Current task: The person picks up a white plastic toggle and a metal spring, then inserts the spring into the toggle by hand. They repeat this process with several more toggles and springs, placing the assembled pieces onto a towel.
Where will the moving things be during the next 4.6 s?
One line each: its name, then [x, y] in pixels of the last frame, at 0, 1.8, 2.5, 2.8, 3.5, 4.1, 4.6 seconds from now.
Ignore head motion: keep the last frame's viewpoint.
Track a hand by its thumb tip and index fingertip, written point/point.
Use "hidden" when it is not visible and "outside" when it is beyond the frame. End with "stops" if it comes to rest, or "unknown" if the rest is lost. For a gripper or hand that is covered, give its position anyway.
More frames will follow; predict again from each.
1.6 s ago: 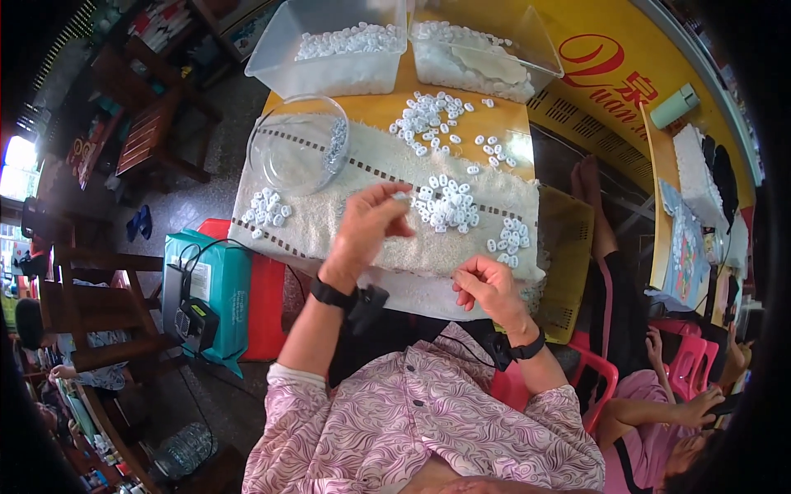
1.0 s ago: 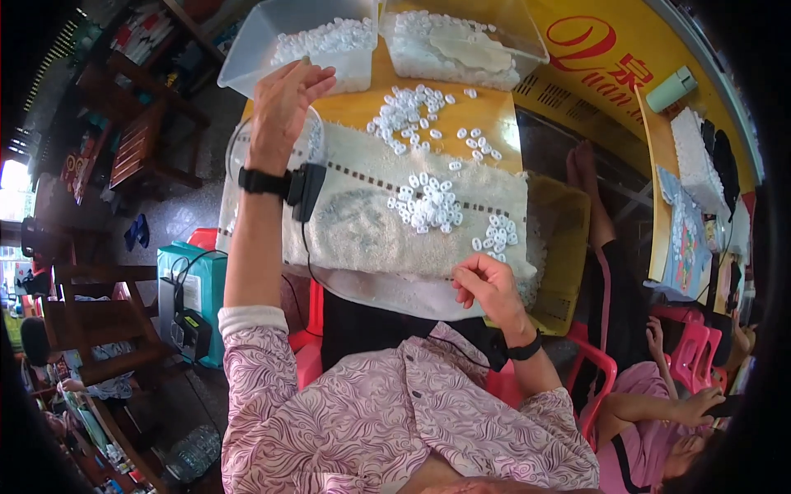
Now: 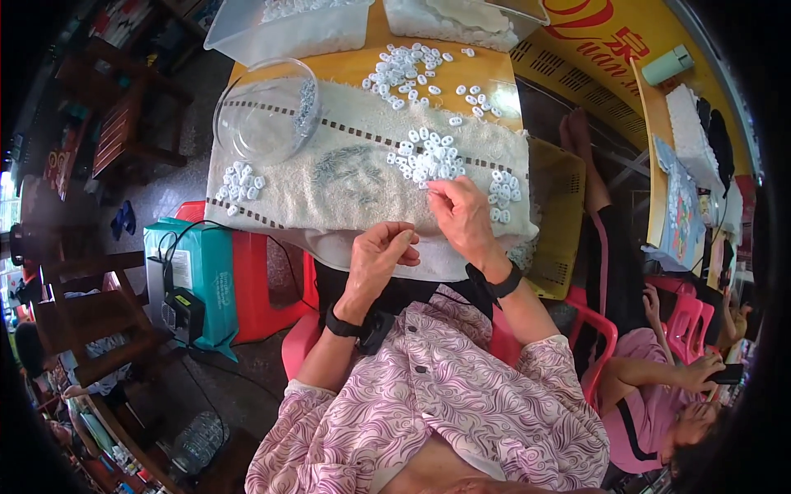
white plastic toggle insert: hidden [445, 193] [439, 205] [445, 205] [428, 217] [409, 233] [411, 213]
left hand: [407, 233]/[412, 228] [422, 232]/[430, 232] [429, 202]/[434, 212] [434, 206]/[441, 213] [418, 216]/[425, 223] [400, 227]/[408, 236] [391, 221]/[406, 230]
right hand: [435, 197]/[436, 189] [450, 193]/[449, 199] [452, 207]/[449, 208] [453, 204]/[449, 201] [435, 226]/[432, 217] [418, 234]/[407, 220] [415, 212]/[414, 218]

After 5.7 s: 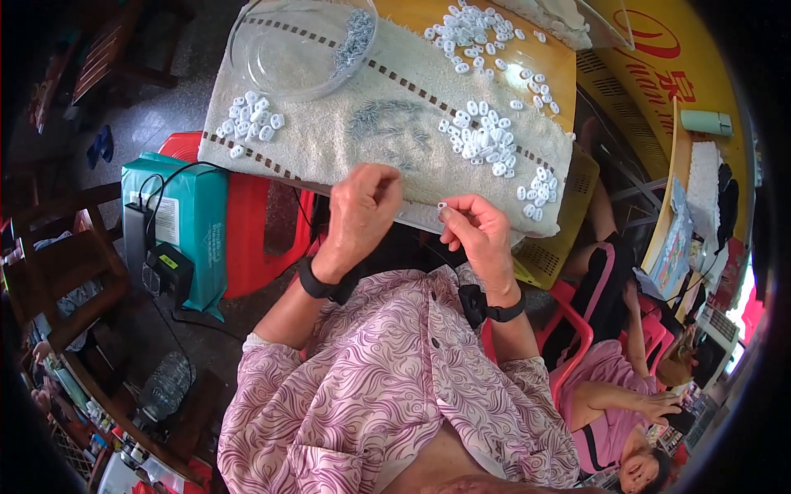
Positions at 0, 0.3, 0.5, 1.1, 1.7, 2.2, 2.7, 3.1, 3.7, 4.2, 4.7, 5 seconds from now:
white plastic toggle insert: [441, 206] [441, 207] [441, 207] [441, 209] [441, 211] [442, 210] [443, 209] [440, 205] [449, 187] [450, 183] [456, 183] [460, 185]
small metal spring: hidden hidden hidden hidden hidden hidden [401, 156] [410, 163] [432, 182] [436, 186] hidden hidden
left hand: [399, 189]/[399, 180] [377, 174]/[378, 167] [378, 167]/[379, 161] [383, 163]/[384, 154] [384, 156]/[384, 153] [404, 166]/[403, 161] [396, 158]/[393, 149] [406, 166]/[409, 158] [421, 181]/[432, 174] [425, 182]/[437, 185] [436, 193]/[439, 194] [409, 171]/[412, 165]

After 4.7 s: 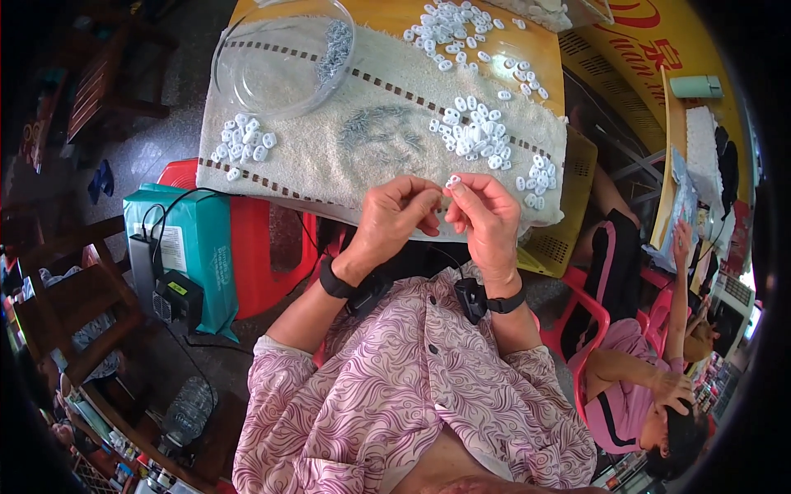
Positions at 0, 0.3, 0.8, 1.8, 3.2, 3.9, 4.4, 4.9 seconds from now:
white plastic toggle insert: [452, 182] [457, 183] [457, 185] [457, 188] [445, 194] stops
left hand: [434, 194]/[438, 194] [405, 176]/[407, 169] [415, 174]/[415, 165] [433, 191]/[435, 191] stops
right hand: [460, 187]/[454, 180] [463, 188]/[458, 183] [464, 192]/[459, 186] [466, 193]/[458, 187] [451, 200]/[448, 193] stops

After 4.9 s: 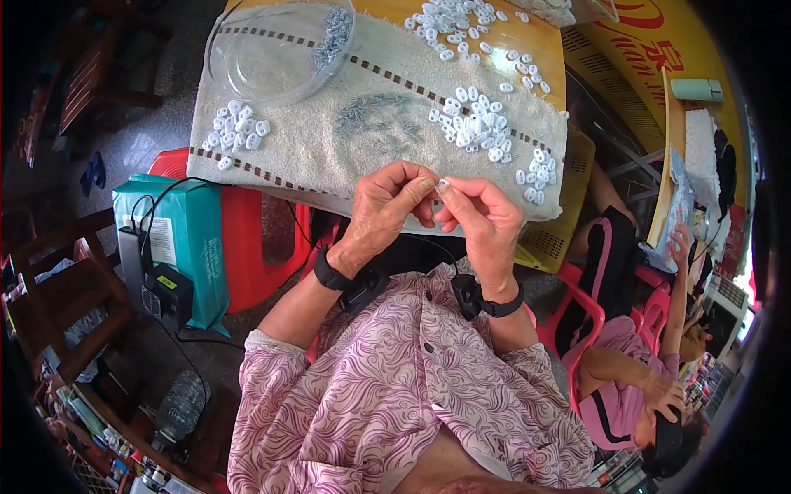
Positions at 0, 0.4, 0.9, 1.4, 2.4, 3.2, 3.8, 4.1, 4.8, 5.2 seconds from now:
white plastic toggle insert: [442, 185] [442, 184] [448, 184] [449, 184] [451, 187] [433, 167] [412, 157] [406, 152] [417, 154] [446, 164]
left hand: [428, 181]/[433, 185] [429, 182]/[433, 189] [430, 182]/[439, 187] [431, 183]/[435, 186] [430, 184]/[439, 185] [416, 173]/[419, 168] [399, 163]/[396, 162] [395, 157]/[398, 163] [405, 155]/[413, 162] [426, 166]/[439, 169]
right hand: [450, 191]/[447, 183] [449, 193]/[446, 187] [457, 190]/[450, 184] [455, 190]/[450, 185] [459, 194]/[452, 188] [444, 169]/[437, 167] [421, 158]/[416, 159] [414, 157]/[411, 153] [428, 156]/[420, 154] [456, 169]/[449, 165]

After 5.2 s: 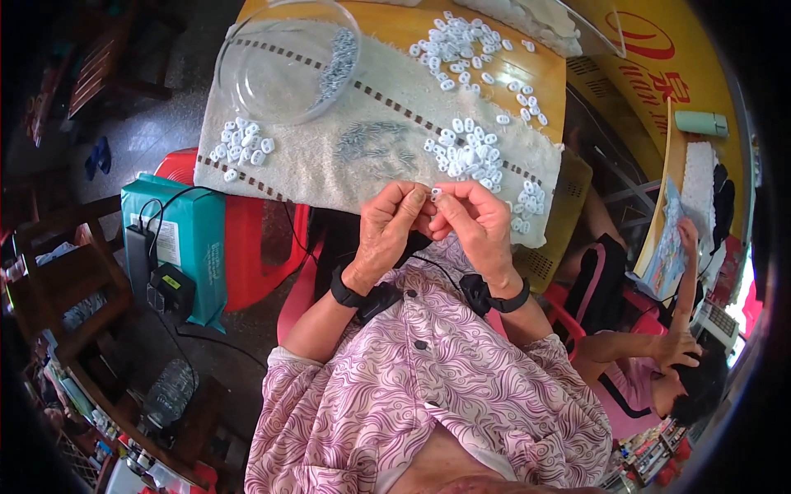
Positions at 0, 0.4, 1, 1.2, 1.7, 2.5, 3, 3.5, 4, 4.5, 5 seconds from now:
white plastic toggle insert: [435, 193] [468, 206] [495, 201] [499, 199] [485, 196] [460, 186] [454, 178] [456, 178] [452, 203] [446, 209] [444, 209]
white oval toggle shell: hidden hidden hidden [449, 157] [446, 181] [449, 197] [434, 197] [429, 204] stops
left hand: [416, 193]/[428, 196] [439, 198]/[439, 196] [446, 174]/[449, 160] [438, 168]/[446, 152] [440, 184]/[450, 167] [448, 205]/[450, 192] [432, 203]/[436, 188] [418, 201]/[429, 190] [424, 211]/[430, 189] stops
right hand: [443, 198]/[438, 193] [470, 212]/[466, 209] [498, 208]/[495, 204] [502, 205]/[499, 201] [487, 202]/[484, 198] [460, 193]/[461, 187] [457, 181]/[461, 179] [457, 184]/[462, 180] [454, 211]/[455, 205] [450, 218]/[448, 208] [449, 218]/[447, 210]

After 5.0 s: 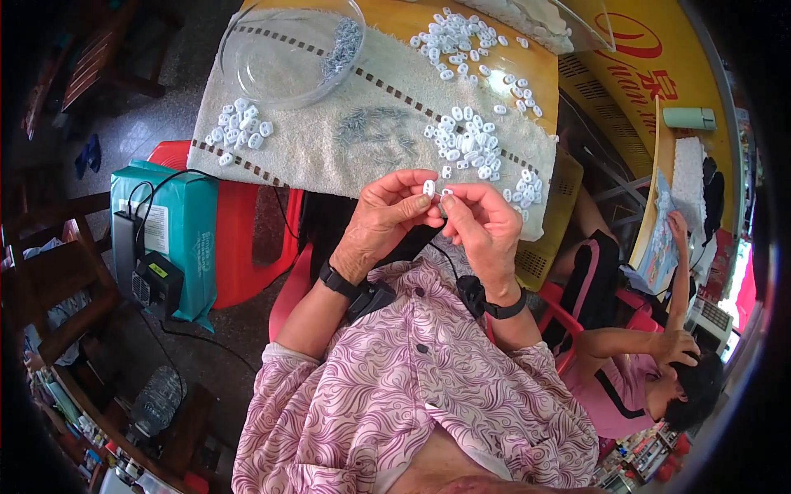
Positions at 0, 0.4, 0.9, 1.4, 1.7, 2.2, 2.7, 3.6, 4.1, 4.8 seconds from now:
left hand: [423, 197]/[433, 175] [428, 201]/[434, 179] [431, 202]/[435, 181] [432, 202]/[436, 181] [432, 201]/[438, 181] [434, 205]/[440, 185] [434, 202]/[439, 184] [434, 208]/[441, 195] stops

